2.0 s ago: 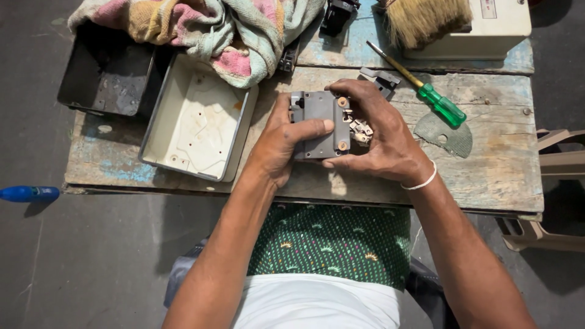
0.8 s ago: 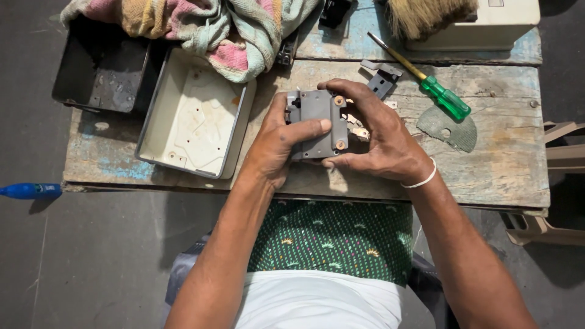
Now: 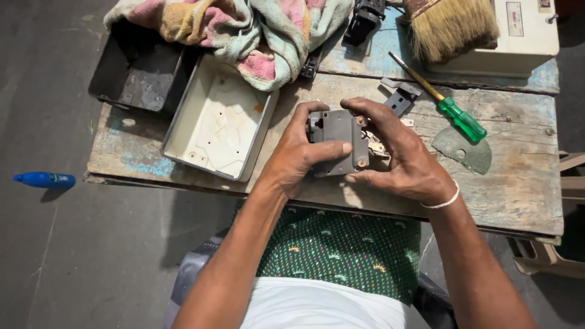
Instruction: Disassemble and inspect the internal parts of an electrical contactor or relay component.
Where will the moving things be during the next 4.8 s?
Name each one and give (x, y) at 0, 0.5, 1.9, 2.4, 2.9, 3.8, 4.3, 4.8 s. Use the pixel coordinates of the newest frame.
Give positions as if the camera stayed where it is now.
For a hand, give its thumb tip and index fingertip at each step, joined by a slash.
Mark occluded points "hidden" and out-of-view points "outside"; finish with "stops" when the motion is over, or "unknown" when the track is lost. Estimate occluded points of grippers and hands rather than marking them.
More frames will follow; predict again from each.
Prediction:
grey and black contactor body: (336, 142) (334, 144) (339, 141) (335, 143) (327, 153) stops
left hand: (345, 149)/(329, 107) (340, 155)/(326, 107) (347, 170)/(326, 96) (339, 170)/(325, 100) (333, 164)/(325, 113) (332, 160)/(326, 116) (330, 159)/(326, 116) (329, 154)/(327, 117)
right hand: (348, 184)/(350, 104) (345, 188)/(347, 108) (340, 184)/(371, 136) (338, 191)/(364, 137) (335, 193)/(352, 124) (335, 193)/(350, 118) (334, 194)/(348, 120) (333, 194)/(360, 106)

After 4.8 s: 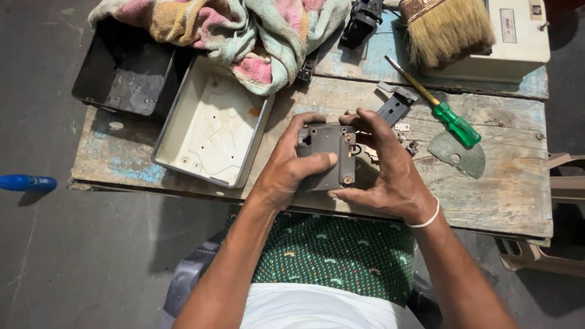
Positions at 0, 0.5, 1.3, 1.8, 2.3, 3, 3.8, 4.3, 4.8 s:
grey and black contactor body: (326, 156) (325, 147) (326, 144) (324, 145) (326, 146) (325, 147) (313, 131) (306, 98) (309, 97)
left hand: (329, 159)/(326, 120) (327, 145)/(325, 121) (329, 140)/(326, 120) (326, 141)/(328, 118) (328, 144)/(328, 119) (327, 145)/(329, 122) (318, 129)/(314, 108) (310, 94)/(300, 79) (312, 93)/(308, 75)
right hand: (332, 199)/(361, 110) (336, 190)/(346, 108) (338, 187)/(340, 109) (333, 189)/(339, 110) (334, 189)/(342, 112) (332, 190)/(343, 113) (376, 169)/(404, 79) (437, 143)/(432, 135) (346, 157)/(344, 141)

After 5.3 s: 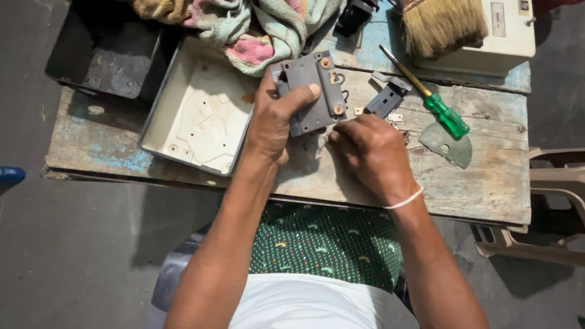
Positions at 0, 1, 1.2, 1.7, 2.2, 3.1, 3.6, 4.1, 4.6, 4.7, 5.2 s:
grey and black contactor body: (309, 93) (313, 96) (314, 96) (316, 95) (316, 97) (318, 99) stops
small metal screw: (336, 132) (334, 118) (333, 116) hidden hidden hidden hidden hidden hidden hidden hidden
left hand: (311, 91)/(306, 66) (316, 94)/(297, 67) (315, 94)/(296, 68) (319, 94)/(298, 72) (318, 96)/(296, 74) (320, 97)/(300, 76) (323, 96)/(302, 75) stops
right hand: (336, 135)/(337, 130) (338, 119)/(344, 113) (338, 118)/(343, 110) (342, 114)/(348, 108) (343, 114)/(349, 108) (339, 113)/(352, 115) (341, 114)/(356, 116) (341, 112)/(357, 122) (339, 108)/(361, 123) (338, 110)/(363, 125) (341, 110)/(361, 114)

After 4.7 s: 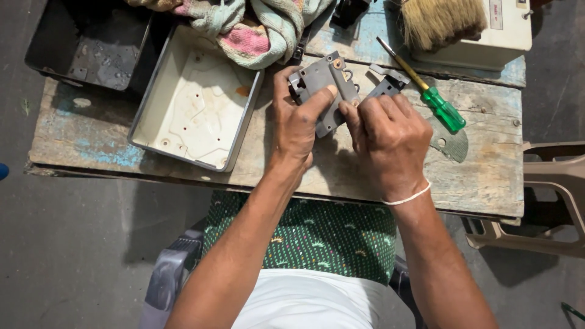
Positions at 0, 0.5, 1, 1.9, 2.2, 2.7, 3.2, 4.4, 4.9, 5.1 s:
right hand: (341, 105)/(366, 121) (344, 105)/(365, 110) (348, 106)/(362, 107) (355, 111)/(362, 104) (361, 114)/(363, 105) (356, 112)/(362, 106) (354, 112)/(363, 110) (348, 114)/(368, 112) stops

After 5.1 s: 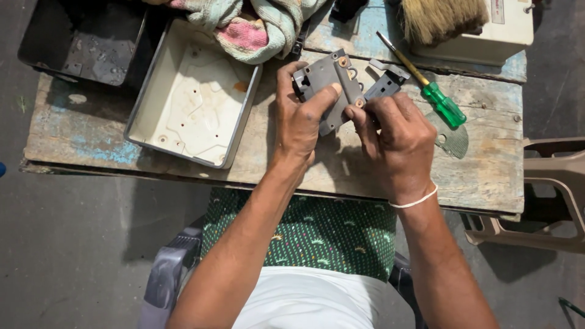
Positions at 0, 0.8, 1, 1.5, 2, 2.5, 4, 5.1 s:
left hand: (333, 88)/(308, 65) (334, 90)/(307, 66) (334, 91)/(307, 65) (333, 91)/(306, 66) (334, 91)/(306, 65) (332, 91)/(306, 63) (332, 88)/(304, 57) (333, 85)/(303, 52)

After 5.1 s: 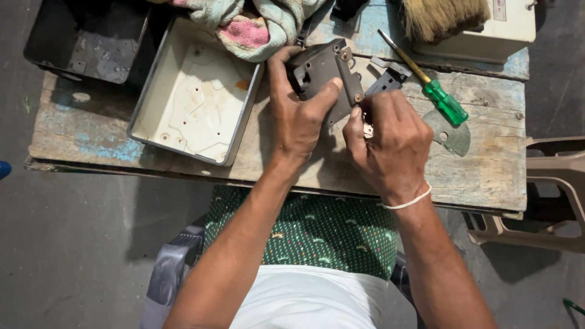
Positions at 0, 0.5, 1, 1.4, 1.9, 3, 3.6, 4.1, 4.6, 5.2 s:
grey and black contactor body: (325, 82) (293, 69) (288, 71) (291, 73) (329, 105) (327, 93) (328, 87) (329, 83) (328, 83) (326, 80)
small metal screw: hidden (311, 119) (334, 107) (355, 96) (386, 80) hidden hidden hidden hidden hidden
left hand: (333, 83)/(303, 50) (298, 68)/(285, 38) (285, 67)/(289, 52) (292, 69)/(296, 50) (337, 110)/(312, 68) (342, 113)/(302, 61) (343, 106)/(303, 55) (343, 103)/(307, 51) (339, 104)/(315, 42) (340, 100)/(318, 43)
right hand: (357, 107)/(366, 112) (362, 114)/(370, 127) (312, 145)/(311, 135) (329, 126)/(327, 116) (390, 89)/(389, 75) (360, 91)/(368, 87) (363, 88)/(367, 84) (358, 84)/(366, 87) (348, 92)/(357, 87) (348, 88)/(357, 88)

